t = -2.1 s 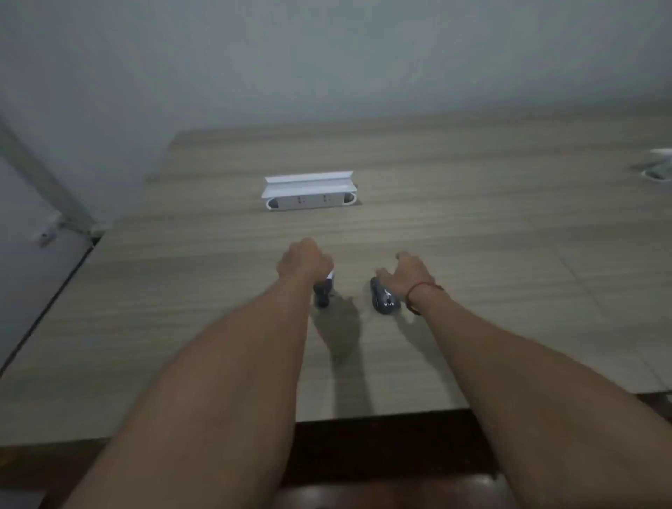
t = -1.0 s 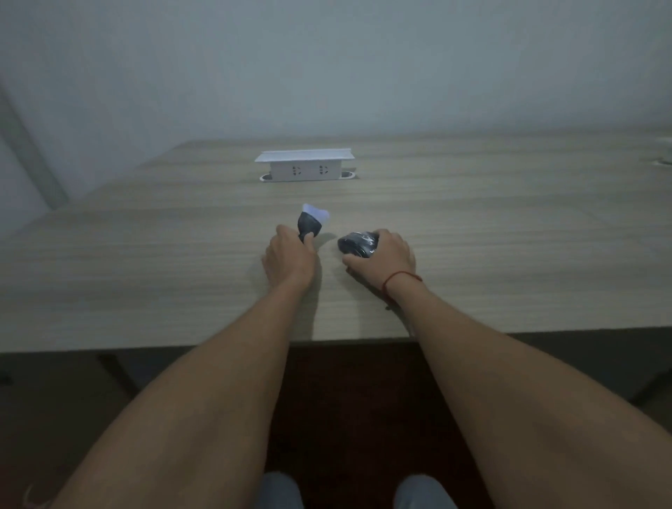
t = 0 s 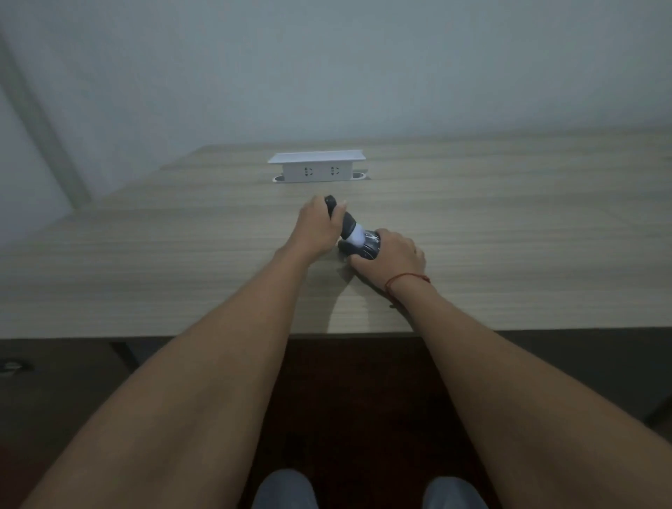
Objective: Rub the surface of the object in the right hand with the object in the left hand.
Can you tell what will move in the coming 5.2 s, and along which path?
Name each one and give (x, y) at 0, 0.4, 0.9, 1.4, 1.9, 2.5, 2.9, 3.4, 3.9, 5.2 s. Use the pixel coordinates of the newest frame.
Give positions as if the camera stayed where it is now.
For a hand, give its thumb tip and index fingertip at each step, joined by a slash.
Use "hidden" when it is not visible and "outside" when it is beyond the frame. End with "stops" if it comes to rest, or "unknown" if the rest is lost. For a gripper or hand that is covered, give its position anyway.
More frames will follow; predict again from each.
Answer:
black-handled brush with white bristles: (345, 222) (345, 223) (341, 224) (342, 213) (329, 214) (340, 219) (334, 229) (341, 237) (335, 233) (326, 227)
left hand: (341, 199)/(329, 210) (351, 208)/(335, 217) (345, 212)/(332, 219) (342, 198)/(334, 208) (333, 206)/(327, 212) (345, 209)/(336, 212) (332, 213)/(323, 222) (342, 222)/(336, 229) (337, 220)/(325, 223) (324, 215)/(312, 217)
right hand: (349, 255)/(368, 248) (352, 258)/(371, 248) (353, 258)/(370, 245) (352, 256)/(369, 243) (353, 256)/(374, 240) (353, 252)/(371, 248) (371, 230)/(372, 256) (366, 230)/(370, 250) (368, 234)/(373, 243) (350, 262)/(366, 234)

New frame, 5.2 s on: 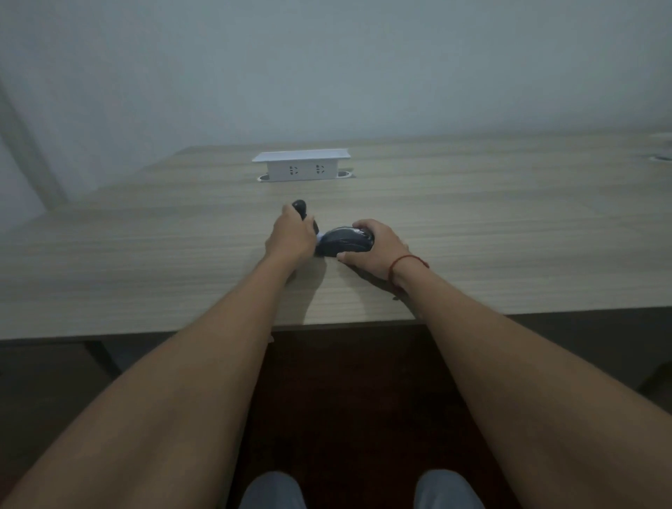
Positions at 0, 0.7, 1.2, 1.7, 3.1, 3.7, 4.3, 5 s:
left hand: (308, 210)/(296, 212) (312, 212)/(303, 216) (310, 196)/(304, 203) (309, 213)/(301, 223) (313, 207)/(303, 218) (319, 204)/(311, 214) (326, 207)/(320, 215) (318, 214)/(305, 222)
right hand: (336, 256)/(351, 228) (329, 228)/(372, 228) (347, 232)/(360, 216) (341, 233)/(359, 227) (353, 229)/(347, 222) (327, 252)/(340, 237) (324, 254)/(343, 230) (331, 250)/(350, 232)

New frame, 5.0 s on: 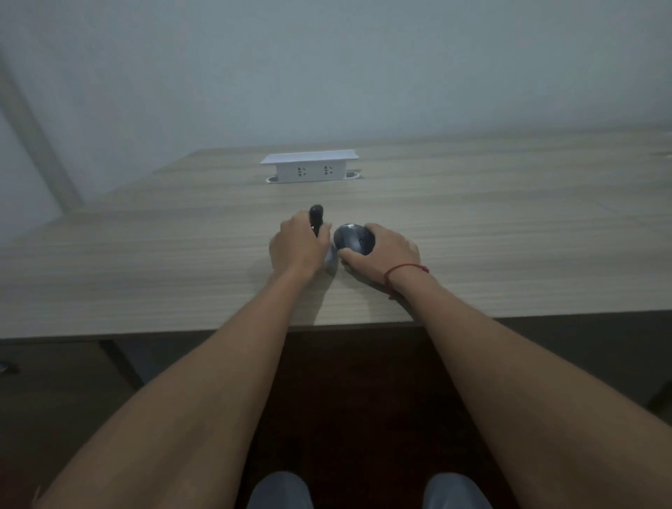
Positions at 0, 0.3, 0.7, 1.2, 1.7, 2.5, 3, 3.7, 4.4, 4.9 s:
black-handled brush with white bristles: (320, 230) (319, 225) (323, 224) (321, 216) (315, 207) (311, 204) (315, 206) (334, 213) (321, 208) (326, 214)
left hand: (327, 214)/(314, 222) (326, 209)/(315, 221) (332, 212)/(321, 221) (328, 206)/(316, 215) (321, 198)/(312, 209) (320, 196)/(311, 202) (321, 197)/(311, 204) (337, 203)/(326, 215) (327, 193)/(319, 209) (333, 214)/(320, 214)

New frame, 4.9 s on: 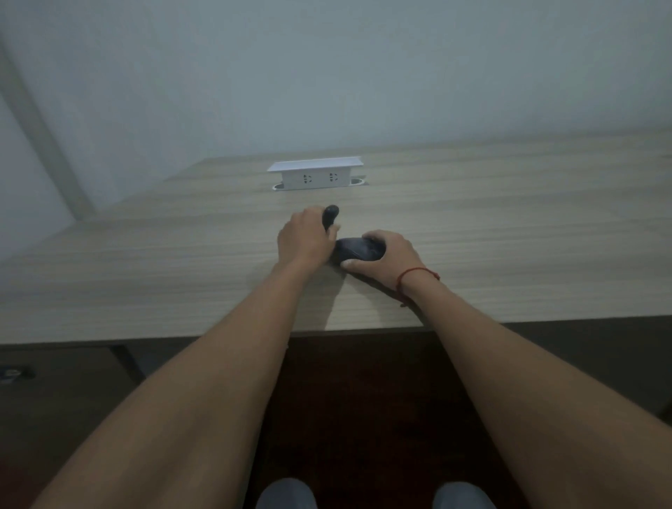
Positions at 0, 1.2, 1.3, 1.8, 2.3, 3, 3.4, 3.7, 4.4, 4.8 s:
black-handled brush with white bristles: (331, 220) (319, 224) (325, 217) (321, 222) (311, 218) (329, 227) (333, 219) (330, 223) (316, 232) (310, 235)
left hand: (338, 221)/(325, 221) (326, 219)/(315, 224) (331, 208)/(324, 214) (329, 214)/(318, 219) (317, 206)/(310, 214) (334, 216)/(325, 222) (342, 216)/(331, 217) (338, 214)/(328, 212) (319, 218)/(311, 227) (312, 221)/(306, 230)
right hand: (339, 264)/(358, 240) (339, 263)/(362, 239) (339, 263)/(361, 239) (348, 264)/(366, 229) (338, 242)/(368, 232) (346, 243)/(359, 235) (337, 245)/(349, 238) (329, 258)/(351, 238) (355, 241)/(352, 253) (353, 239)/(353, 252)

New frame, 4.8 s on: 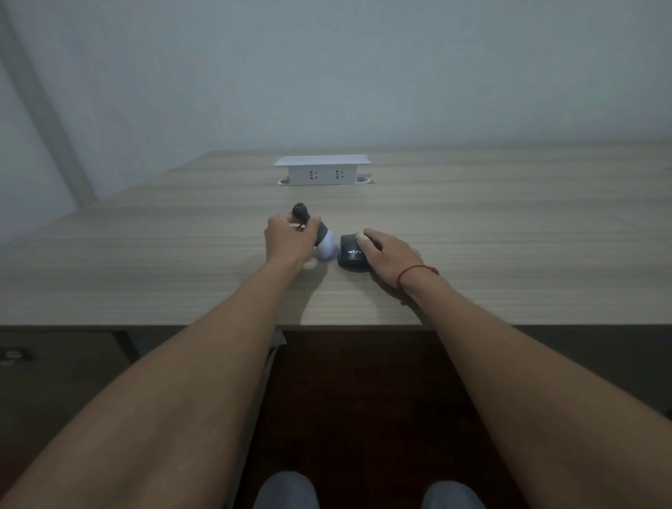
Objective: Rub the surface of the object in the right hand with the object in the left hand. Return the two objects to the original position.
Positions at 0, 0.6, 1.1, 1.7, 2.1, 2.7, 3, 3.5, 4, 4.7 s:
black-handled brush with white bristles: (316, 230) (318, 230) (325, 231) (321, 217) (342, 209) (336, 213) (329, 216) (333, 222) (321, 248) (323, 236)
black computer mouse: (355, 252) (358, 252) (356, 253) (359, 246) (356, 250) (355, 251) (363, 245) (361, 246) (358, 244) (373, 237)
left hand: (319, 216)/(312, 224) (324, 215)/(313, 227) (332, 216)/(316, 221) (331, 213)/(321, 211) (352, 201)/(342, 198) (345, 210)/(334, 205) (339, 212)/(328, 213) (332, 208)/(322, 216) (318, 237)/(298, 243) (327, 238)/(309, 241)
right hand: (359, 235)/(358, 249) (362, 235)/(362, 252) (356, 235)/(356, 243) (349, 256)/(365, 241) (345, 267)/(364, 235) (344, 266)/(378, 220) (340, 258)/(369, 238) (351, 239)/(371, 234) (359, 235)/(379, 237) (365, 240)/(375, 232)

